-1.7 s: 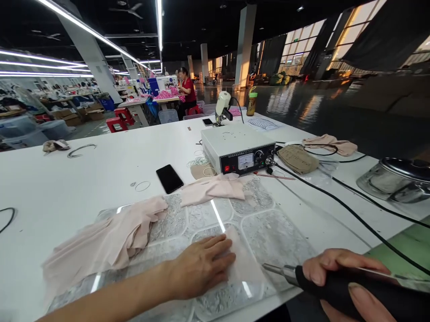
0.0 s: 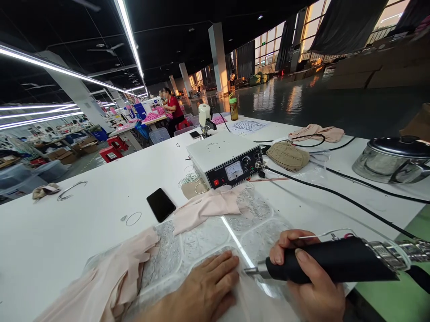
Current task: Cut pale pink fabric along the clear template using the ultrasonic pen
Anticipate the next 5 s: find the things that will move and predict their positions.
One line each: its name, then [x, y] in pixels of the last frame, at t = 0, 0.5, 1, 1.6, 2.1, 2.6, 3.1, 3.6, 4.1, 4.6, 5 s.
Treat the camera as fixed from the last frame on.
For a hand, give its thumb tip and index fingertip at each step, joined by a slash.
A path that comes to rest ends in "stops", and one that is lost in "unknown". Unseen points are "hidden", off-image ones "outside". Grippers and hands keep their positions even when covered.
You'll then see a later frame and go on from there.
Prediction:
black ultrasonic pen with metal tip: [329, 262] [326, 264] [319, 264] [300, 258] [297, 257] [292, 256] [312, 270] [338, 280] [320, 261] stops
left hand: [234, 299]/[238, 281] [236, 302]/[240, 281] [237, 302]/[239, 281] [237, 303]/[240, 282] [238, 304]/[240, 284] [237, 302]/[240, 283] [237, 302]/[242, 280] [236, 296]/[245, 281] [239, 299]/[248, 283] [236, 298]/[247, 279] [239, 301]/[249, 284]
right hand: [299, 247]/[293, 242] [299, 249]/[292, 244] [299, 245]/[295, 242] [280, 241]/[280, 236] [277, 241]/[279, 242] [272, 239]/[275, 239] [296, 250]/[297, 248] [307, 256]/[304, 253] [281, 242]/[279, 236] stops

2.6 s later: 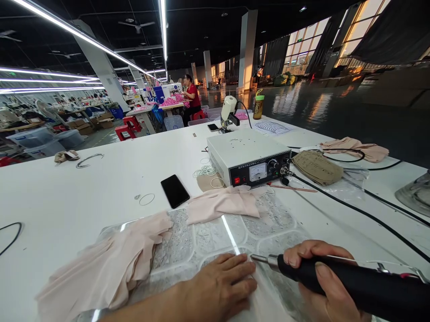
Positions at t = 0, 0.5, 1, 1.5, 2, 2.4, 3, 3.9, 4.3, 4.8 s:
black ultrasonic pen with metal tip: [343, 280] [367, 301] [403, 321] [379, 293] [380, 291] [380, 291] [379, 289] [374, 287] [371, 287] [371, 291]
pale pink fabric piece: [255, 299] [259, 303] [264, 308] stops
left hand: [252, 306]/[256, 287] [253, 306]/[260, 284] [252, 299]/[262, 286] [255, 303]/[264, 289] [252, 302]/[263, 285] [255, 305]/[265, 290] [253, 297]/[266, 279] [257, 299]/[266, 283] [259, 302]/[267, 286] [259, 299]/[266, 287]
right hand: [315, 255]/[318, 255] [345, 273]/[345, 271] [358, 283]/[353, 278] [323, 259]/[321, 253] [326, 257]/[324, 253] [326, 257]/[323, 251] [330, 258]/[325, 252] [328, 257]/[324, 251] [326, 256]/[324, 252] [330, 259]/[328, 254]

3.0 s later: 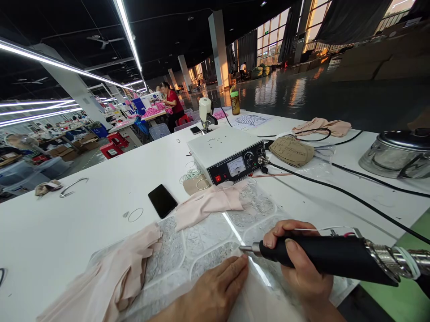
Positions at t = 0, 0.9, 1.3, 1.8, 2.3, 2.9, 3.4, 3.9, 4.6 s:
black ultrasonic pen with metal tip: [326, 255] [324, 254] [321, 254] [322, 258] [325, 259] [328, 264] [328, 262] [340, 270] [344, 274]
right hand: [289, 236]/[286, 232] [288, 236]/[287, 231] [287, 235]/[287, 232] [292, 237]/[290, 233] [295, 240]/[294, 234] [301, 246]/[298, 240] [298, 245]/[295, 241] [307, 249]/[304, 245] [300, 252]/[302, 253]

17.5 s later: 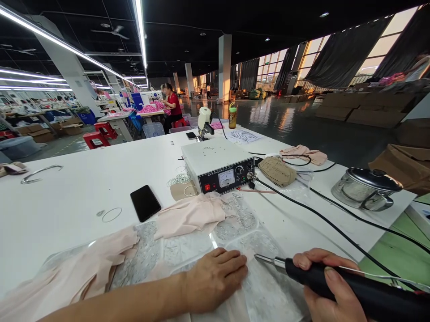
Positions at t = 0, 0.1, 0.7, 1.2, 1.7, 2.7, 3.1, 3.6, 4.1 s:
black ultrasonic pen with metal tip: [337, 284] [336, 282] [328, 274] [323, 275] [323, 271] [336, 282] [322, 275] [342, 292] [349, 306]
pale pink fabric piece: [222, 307] [222, 306] [222, 306] [220, 309] [220, 310] [219, 313] [220, 318] [214, 311] [208, 283]
left hand: [242, 284]/[249, 270] [242, 285]/[248, 271] [243, 283]/[248, 271] [242, 284]/[247, 272] [242, 283]/[247, 274] [240, 282]/[246, 275] [237, 320]/[241, 304] outside [219, 319]/[216, 314]
right hand: [327, 266]/[328, 266] [325, 264]/[327, 265] [317, 257]/[318, 258] [311, 257]/[309, 256] [300, 253]/[301, 253] [319, 262]/[317, 259] [308, 258]/[310, 254] [322, 269]/[325, 265] [327, 282]/[329, 277]

